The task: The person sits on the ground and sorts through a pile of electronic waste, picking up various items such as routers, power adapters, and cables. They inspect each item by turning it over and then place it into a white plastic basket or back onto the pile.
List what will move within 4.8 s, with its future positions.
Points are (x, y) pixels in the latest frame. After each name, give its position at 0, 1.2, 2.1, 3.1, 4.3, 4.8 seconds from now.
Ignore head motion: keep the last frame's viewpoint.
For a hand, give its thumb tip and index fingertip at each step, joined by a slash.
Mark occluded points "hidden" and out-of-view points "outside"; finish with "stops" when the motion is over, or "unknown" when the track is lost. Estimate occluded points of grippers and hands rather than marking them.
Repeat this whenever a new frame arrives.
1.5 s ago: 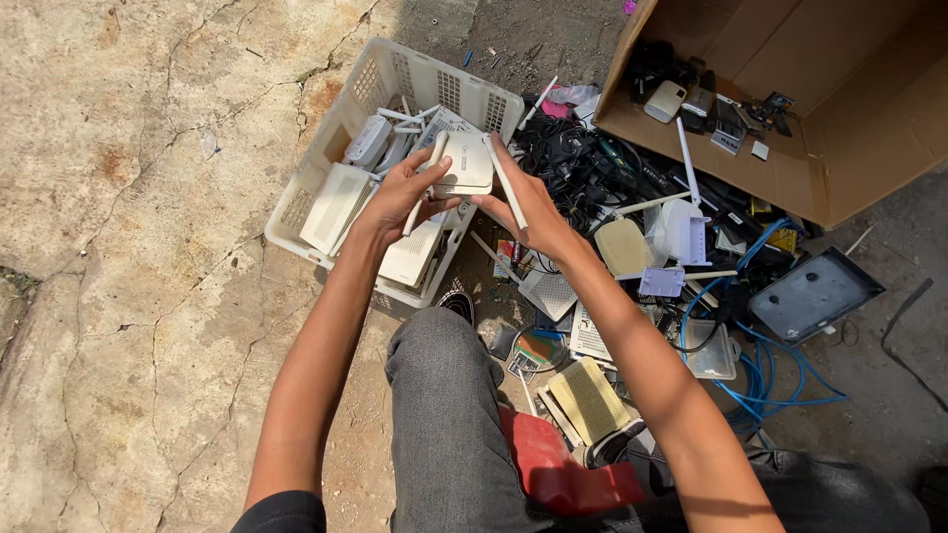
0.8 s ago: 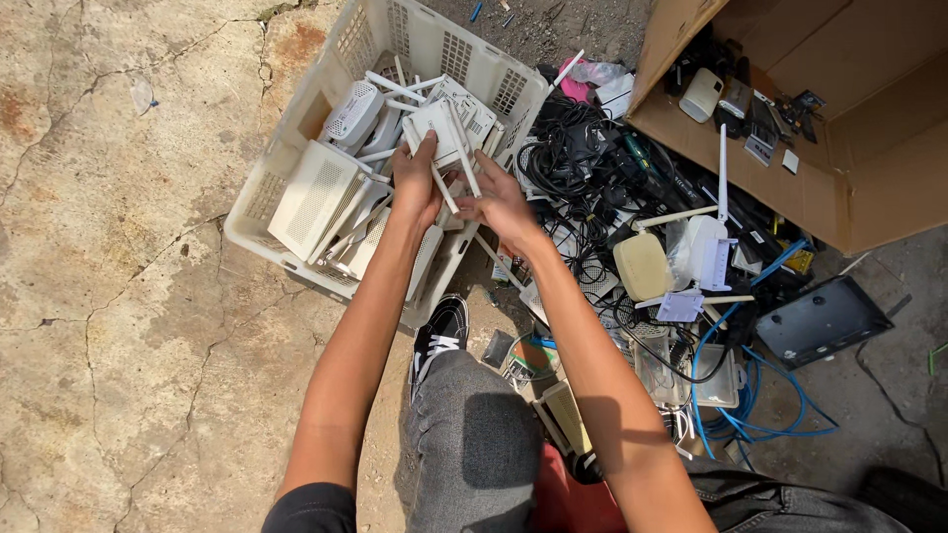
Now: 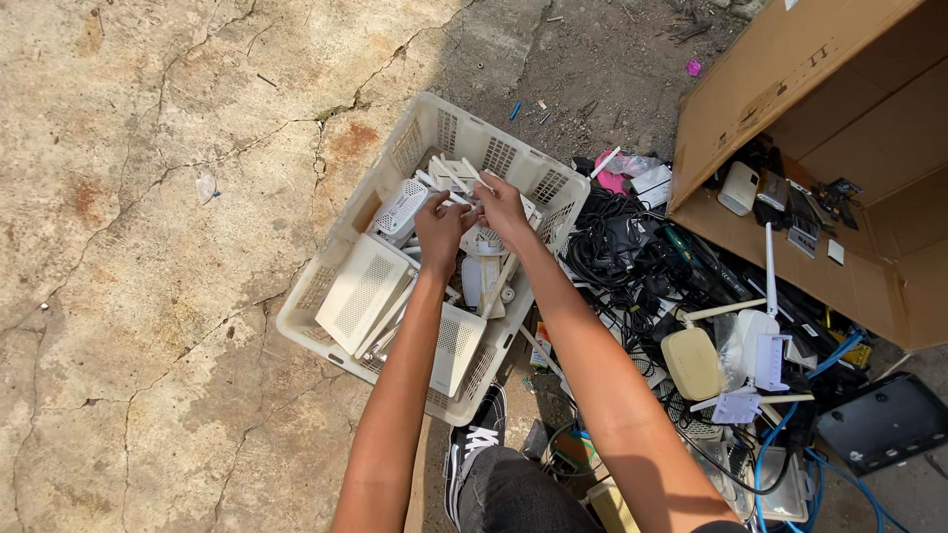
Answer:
white router with two antennas: (455, 178) (473, 200) stops
flat black phone battery: (536, 438) (536, 438) hidden outside outside outside
left hand: (462, 206)/(450, 193) outside (528, 435)/(520, 411) outside outside outside
right hand: (477, 186)/(481, 179) outside outside outside outside outside

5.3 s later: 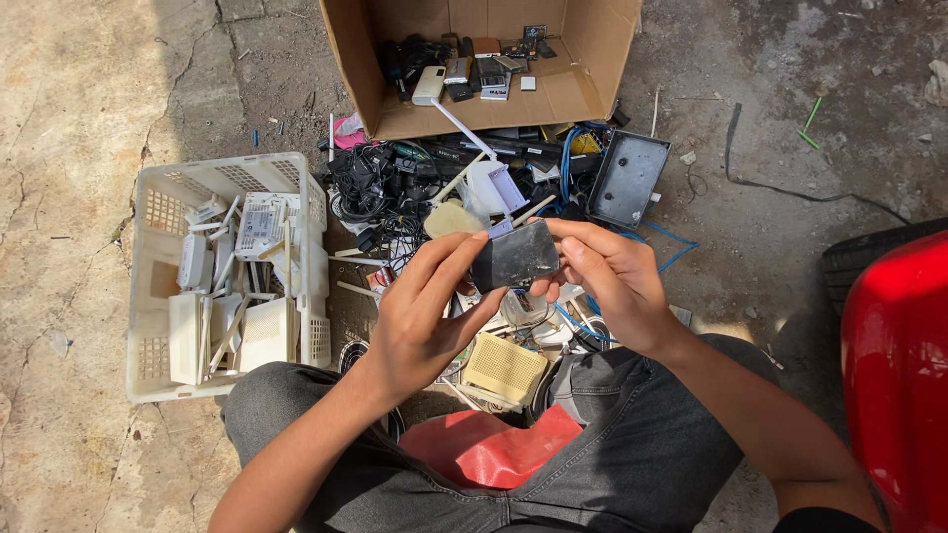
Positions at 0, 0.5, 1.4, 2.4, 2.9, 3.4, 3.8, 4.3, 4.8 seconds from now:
flat black phone battery: (515, 258) (516, 271) (511, 279) (510, 245) (516, 249) (511, 215) (504, 157) (501, 94) (503, 87)
left hand: (499, 281)/(486, 238) (524, 313)/(489, 259) (506, 300)/(498, 276) (511, 256)/(492, 227) (510, 264)/(498, 244) (505, 220)/(494, 219) (483, 169)/(470, 150) (505, 161)/(500, 151) (492, 135)/(486, 129)
right hand: (565, 247)/(537, 225) (559, 253)/(535, 229) (523, 283)/(523, 226) (518, 296)/(521, 215) (528, 252)/(521, 242) (523, 223)/(522, 204) (518, 155)/(511, 160) (510, 96)/(510, 103) (509, 97)/(508, 97)

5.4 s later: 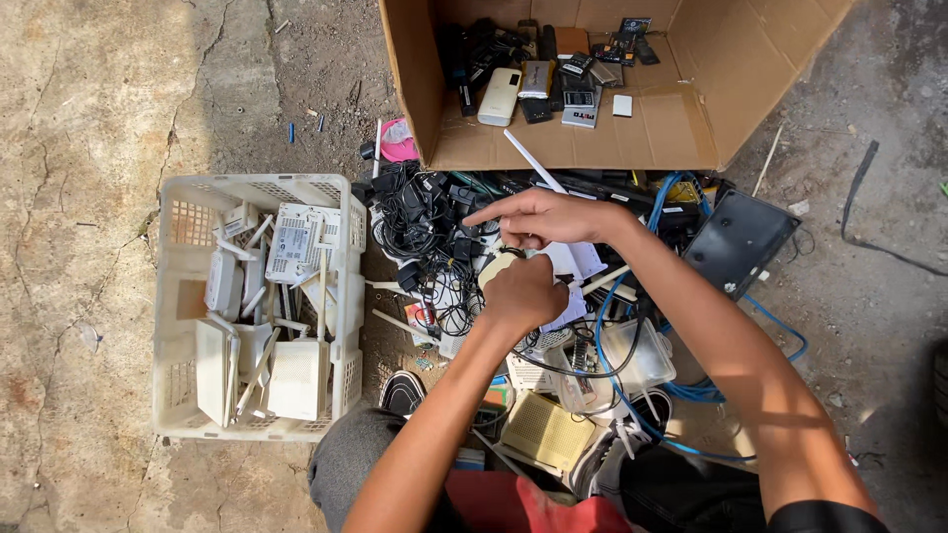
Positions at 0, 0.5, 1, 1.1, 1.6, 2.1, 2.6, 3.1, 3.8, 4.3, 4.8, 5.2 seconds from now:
flat lavender plastic cover: (570, 306) (570, 306) (570, 306) (570, 306) (570, 306) (570, 299) (590, 340) (620, 494) outside (614, 531) outside (601, 506)
left hand: (558, 285)/(540, 278) (521, 360)/(509, 340) (525, 369)/(521, 355) (523, 361)/(517, 347) (548, 336)/(544, 314) (549, 321)/(548, 295) (581, 377)/(562, 327) outside/(607, 452) outside/(565, 526) outside/(561, 519) outside/(561, 526) (548, 519)/(544, 517)
right hand: (511, 219)/(472, 216) (563, 337)/(541, 329) (611, 452)/(587, 441) (621, 460)/(595, 450) (625, 484)/(606, 482) (612, 477)/(597, 465) (639, 441)/(624, 397) (665, 516)/(652, 454) outside/(653, 499) outside/(669, 525) (685, 517)/(666, 505) (675, 515)/(654, 475)

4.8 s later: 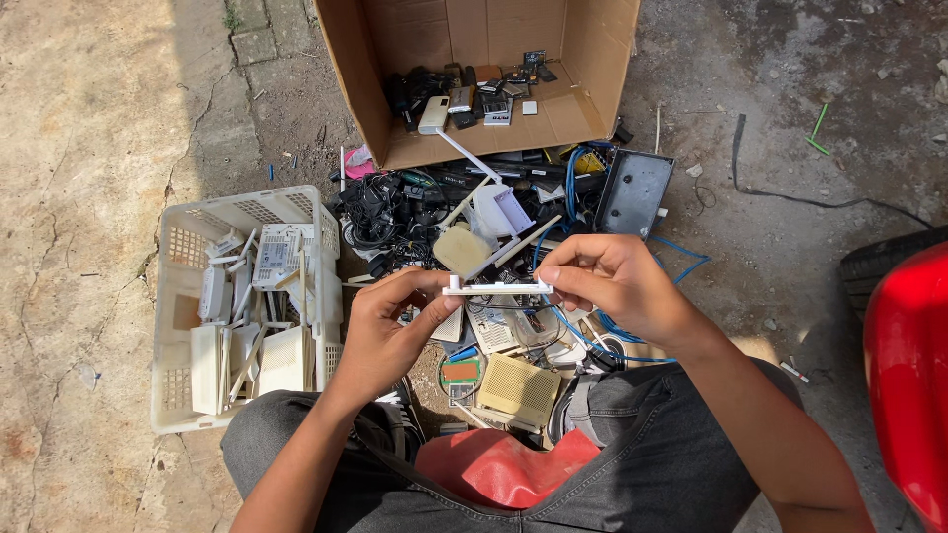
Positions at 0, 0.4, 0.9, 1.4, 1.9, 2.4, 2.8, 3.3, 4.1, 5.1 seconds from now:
flat lavender plastic cover: (498, 289) (510, 287) (505, 284) (521, 277) (536, 290) (556, 298) (550, 331) (523, 352) (487, 350) (468, 284)
left hand: (456, 296)/(457, 278) (453, 287)/(454, 295) (467, 290)/(469, 303) (467, 284)/(471, 292) (464, 284)/(460, 273) (468, 288)/(462, 288) (460, 279)/(455, 282) (454, 284)/(452, 285) (460, 269)/(458, 264) (444, 233)/(446, 223)
right hand: (549, 275)/(538, 276) (544, 280)/(527, 259) (543, 277)/(534, 249) (545, 268)/(536, 241) (546, 268)/(530, 230) (551, 267)/(540, 221) (544, 285)/(530, 227) (536, 298)/(521, 231) (510, 279)/(499, 267) (512, 232)/(502, 239)

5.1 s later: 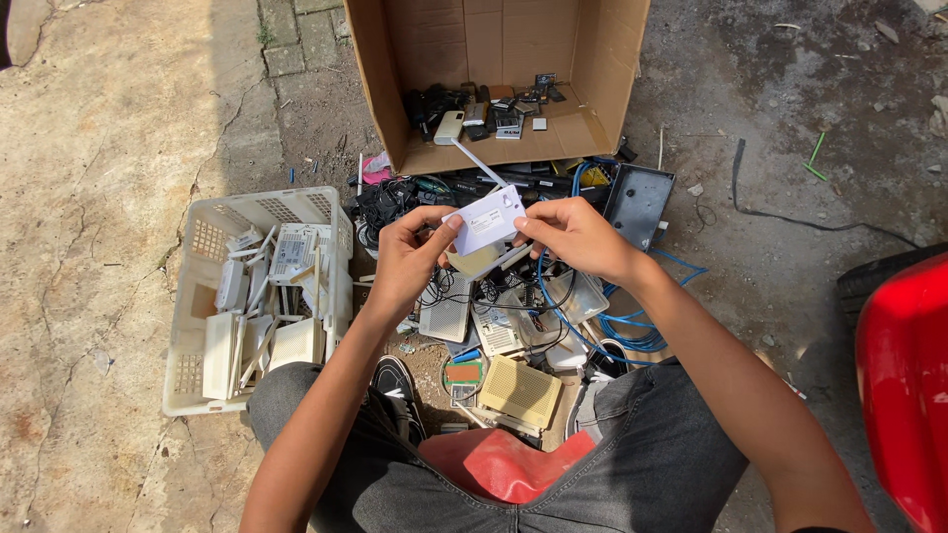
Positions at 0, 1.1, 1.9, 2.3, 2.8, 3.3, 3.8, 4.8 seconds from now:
flat lavender plastic cover: (486, 221) (491, 200) (493, 197) (495, 198) (499, 195) (487, 194) (490, 202) (489, 210)
left hand: (458, 219)/(459, 212) (465, 186)/(460, 172) (462, 188)/(456, 177) (464, 190)/(461, 181) (460, 179)/(460, 191) (466, 186)/(454, 184) (468, 211)/(451, 180) (462, 206)/(454, 186)
right hand: (520, 223)/(510, 230) (529, 166)/(512, 206) (514, 196)/(516, 171) (522, 184)/(519, 173) (524, 186)/(516, 180) (518, 185)/(515, 176) (510, 214)/(515, 165) (519, 205)/(510, 182)

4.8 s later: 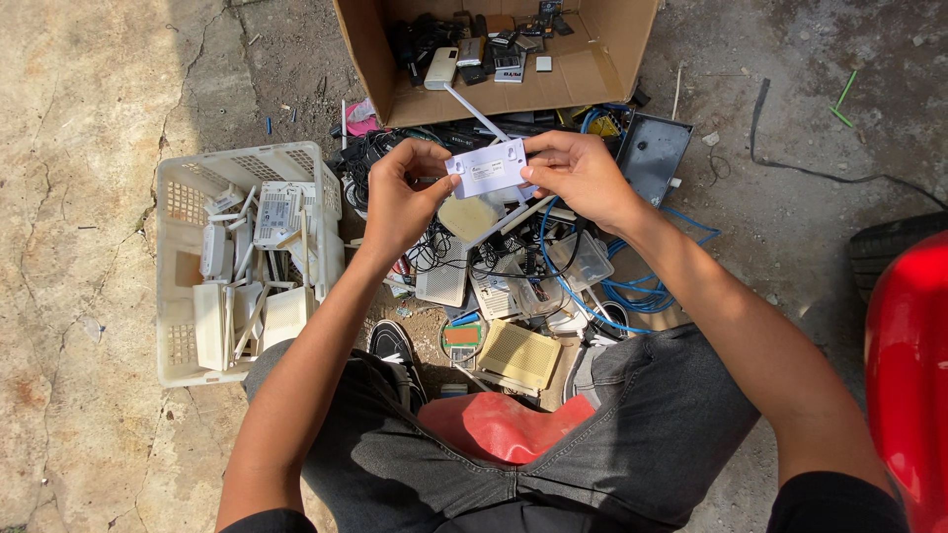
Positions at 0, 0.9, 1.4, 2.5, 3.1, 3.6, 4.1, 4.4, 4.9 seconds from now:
flat lavender plastic cover: (487, 169) (494, 175) (506, 144) (319, 202) (298, 198) stops
left hand: (458, 176)/(449, 153) (449, 169)/(453, 147) (463, 133)/(464, 115) (304, 187)/(297, 191) (267, 199)/(262, 196) (354, 194)/(350, 188) (415, 220)/(408, 211) (472, 231)/(467, 225) (513, 196)/(521, 186)
right hand: (522, 173)/(513, 146) (516, 166)/(513, 157) (522, 129)/(526, 129) (326, 192)/(320, 178) (308, 205)/(314, 208) (392, 210)/(385, 214) (459, 224)/(453, 230) (510, 222)/(498, 229) (562, 213)/(550, 209)

